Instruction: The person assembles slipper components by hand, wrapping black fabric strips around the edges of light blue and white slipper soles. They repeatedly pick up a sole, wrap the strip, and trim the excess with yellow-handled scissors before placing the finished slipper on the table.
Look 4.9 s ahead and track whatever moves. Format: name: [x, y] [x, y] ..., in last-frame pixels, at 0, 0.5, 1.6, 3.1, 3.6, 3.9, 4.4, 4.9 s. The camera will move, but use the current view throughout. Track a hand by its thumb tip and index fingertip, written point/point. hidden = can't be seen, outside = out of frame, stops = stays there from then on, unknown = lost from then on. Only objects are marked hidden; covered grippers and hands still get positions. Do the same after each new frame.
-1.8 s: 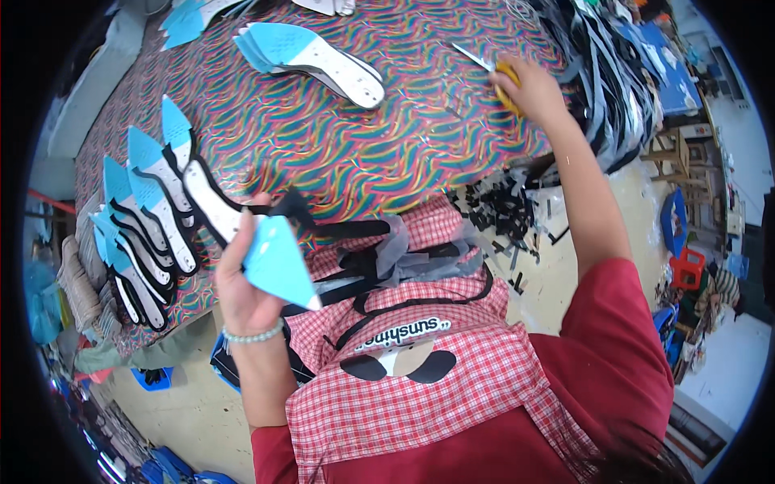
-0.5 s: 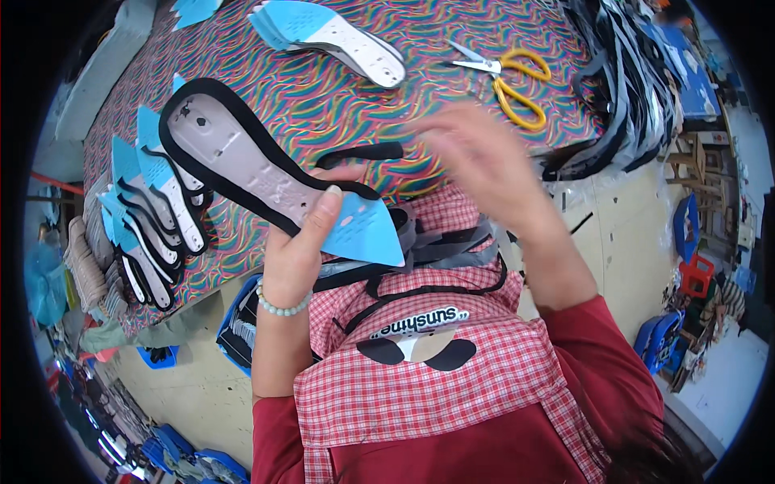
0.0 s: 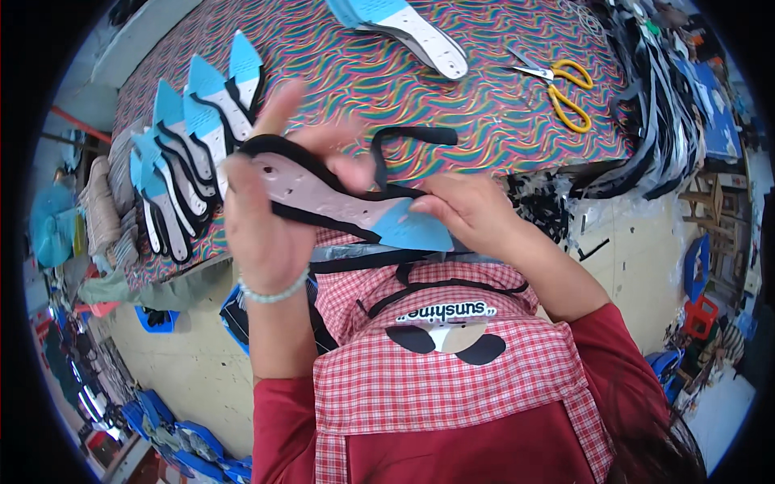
blue and white slipper sole: [339, 203] [225, 214] [206, 131] stops
blue and white slipper sole: [409, 27] [409, 27] [360, 37] [342, 173] [331, 167] [311, 169] [289, 171] [322, 130]
stack of blue and white soles: [397, 35] [397, 35] [368, 58] [364, 69] stops
long black fabric strip: [394, 136] [380, 163] [403, 163] [420, 197] [406, 190] [396, 195] [337, 163] [371, 187]
left hand: [216, 179]/[290, 89] [266, 202]/[266, 119] [336, 100]/[337, 69] [343, 146]/[341, 126] [345, 164]/[328, 142] [353, 158]/[353, 124] [255, 137]/[294, 97] [360, 147]/[377, 135]
right hand: [414, 204]/[426, 204] [431, 151]/[426, 138] [389, 85]/[379, 75] [395, 146]/[389, 133] [381, 158]/[385, 139] [388, 174]/[385, 153] [381, 188]/[372, 183] [388, 155]/[399, 132]

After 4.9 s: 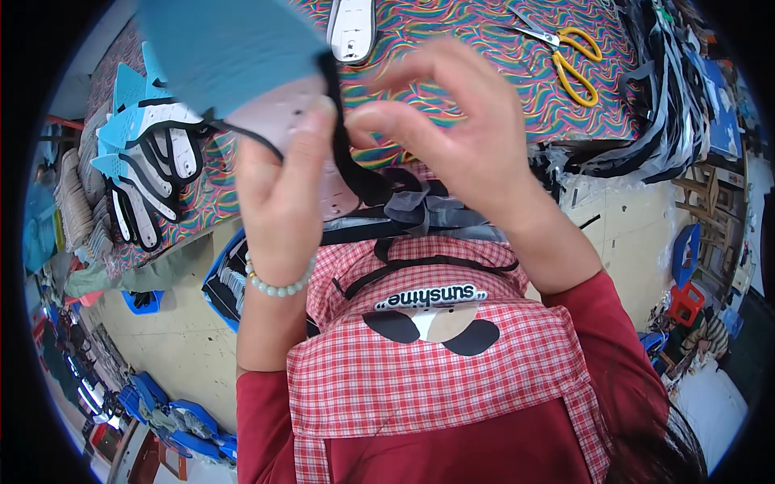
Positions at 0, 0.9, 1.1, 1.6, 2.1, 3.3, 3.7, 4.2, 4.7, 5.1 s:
blue and white slipper sole: [272, 97] [249, 150] [332, 130] [124, 219] [163, 176] [231, 245] [230, 189] [245, 155] [253, 166] [279, 155]
long black fabric strip: [345, 157] [313, 117] [358, 110] [295, 74] [335, 80] [243, 187] [242, 132] [327, 123] [267, 140] [298, 134]
translucent plastic backing strip: [409, 200] [409, 200] [409, 200] [497, 177] [526, 169] [399, 235] hidden hidden hidden hidden
left hand: [323, 114]/[347, 98] [215, 123]/[260, 103] [300, 163]/[300, 125] [79, 189]/[115, 161] [155, 107]/[183, 112] [243, 260]/[252, 255] [230, 172]/[258, 146] [220, 128]/[265, 88] [183, 142]/[253, 104] [221, 132]/[307, 102]
right hand: [358, 123]/[373, 94] [343, 164]/[344, 134] [390, 135]/[374, 99] [533, 144]/[528, 131] [611, 244]/[606, 243] [234, 134]/[222, 126] [310, 142]/[299, 123] [290, 146]/[288, 128] [318, 177]/[318, 153] [326, 177]/[343, 155]

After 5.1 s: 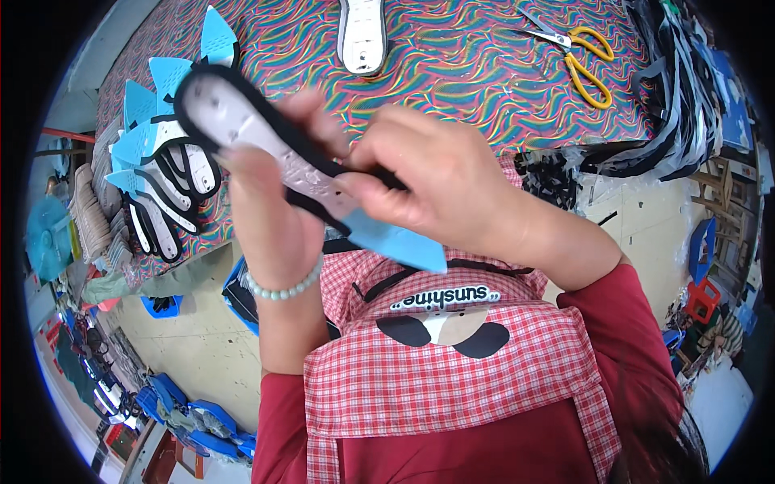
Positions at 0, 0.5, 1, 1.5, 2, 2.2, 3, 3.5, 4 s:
yellow-handled scissors: [569, 50] [569, 50] [569, 50] [573, 78] [441, 198] [437, 189] [562, 52] stops
blue and white slipper sole: [303, 175] [293, 182] [278, 190] [263, 164] [310, 157] [305, 153] [303, 203] [188, 172] [166, 140]
blue and white slipper sole: [362, 31] [362, 31] [362, 31] [362, 31] [362, 31] [362, 31] [362, 31] [362, 31] outside
long black fabric strip: [321, 157] [346, 185] [365, 223] [324, 130] [361, 121] [350, 116] [354, 96] [354, 96] [425, 154]
left hand: [244, 156]/[327, 120] [311, 155]/[343, 153] [282, 226]/[307, 203] [248, 150]/[283, 124] [299, 127]/[347, 95] [295, 127]/[344, 93] [149, 181]/[227, 55] [237, 193]/[219, 89] [392, 39]/[351, 2]
right hand: [348, 194]/[364, 172] [371, 193]/[375, 189] [406, 202]/[387, 180] [579, 91]/[583, 61] [427, 248]/[424, 154] [421, 238]/[417, 140] [406, 176]/[413, 172] [415, 96]/[423, 74] [470, 110]/[455, 96]

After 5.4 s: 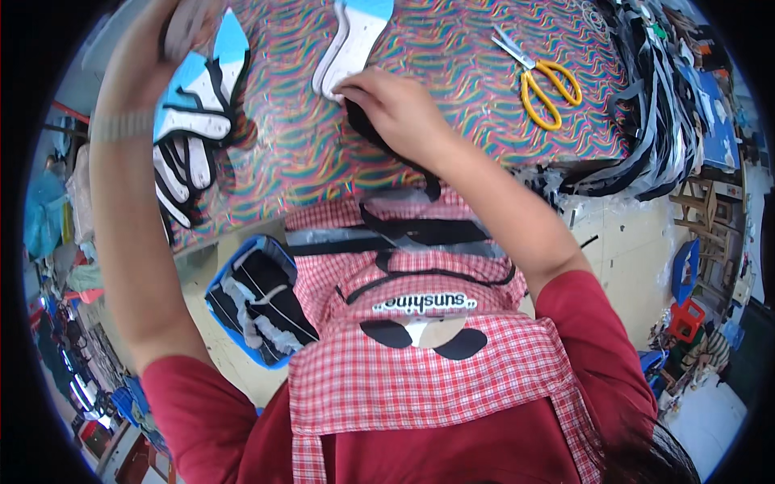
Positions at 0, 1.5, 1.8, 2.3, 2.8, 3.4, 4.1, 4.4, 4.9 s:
blue and white slipper sole: [188, 27] [307, 114] [260, 115] [295, 82] [255, 115] [279, 151] [349, 162] [327, 110] [369, 176]
long black fabric strip: [381, 143] [383, 169] [332, 132] [393, 146] [361, 160] [350, 148] [384, 116] [339, 123] [345, 183]
left hand: [207, 12]/[229, 1] [334, 128]/[338, 96] [214, 119]/[291, 67] [342, 89]/[368, 96] [290, 104]/[343, 110] [207, 128]/[250, 104] [356, 170]/[366, 146] [328, 131]/[323, 81] [281, 146]/[339, 125]
right hand: [359, 98]/[349, 90] [369, 151]/[361, 134] [364, 143]/[352, 142] [364, 154]/[374, 139] [367, 120]/[358, 80] [356, 199]/[364, 157] [419, 119]/[403, 79] [356, 152]/[354, 131] [374, 203]/[380, 182]

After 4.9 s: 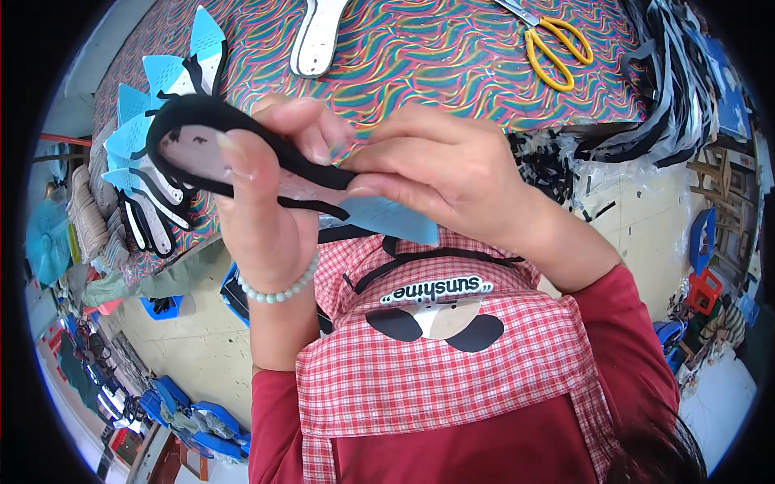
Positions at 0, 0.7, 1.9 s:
blue and white slipper sole: [288, 181] [213, 183] [262, 168]
long black fabric strip: [321, 173] [333, 154] [311, 166]
left hand: [234, 145]/[304, 107] [155, 148]/[192, 141] [267, 147]/[301, 134]
right hand: [364, 189]/[369, 164] [604, 227]/[607, 220] [337, 182]/[343, 183]

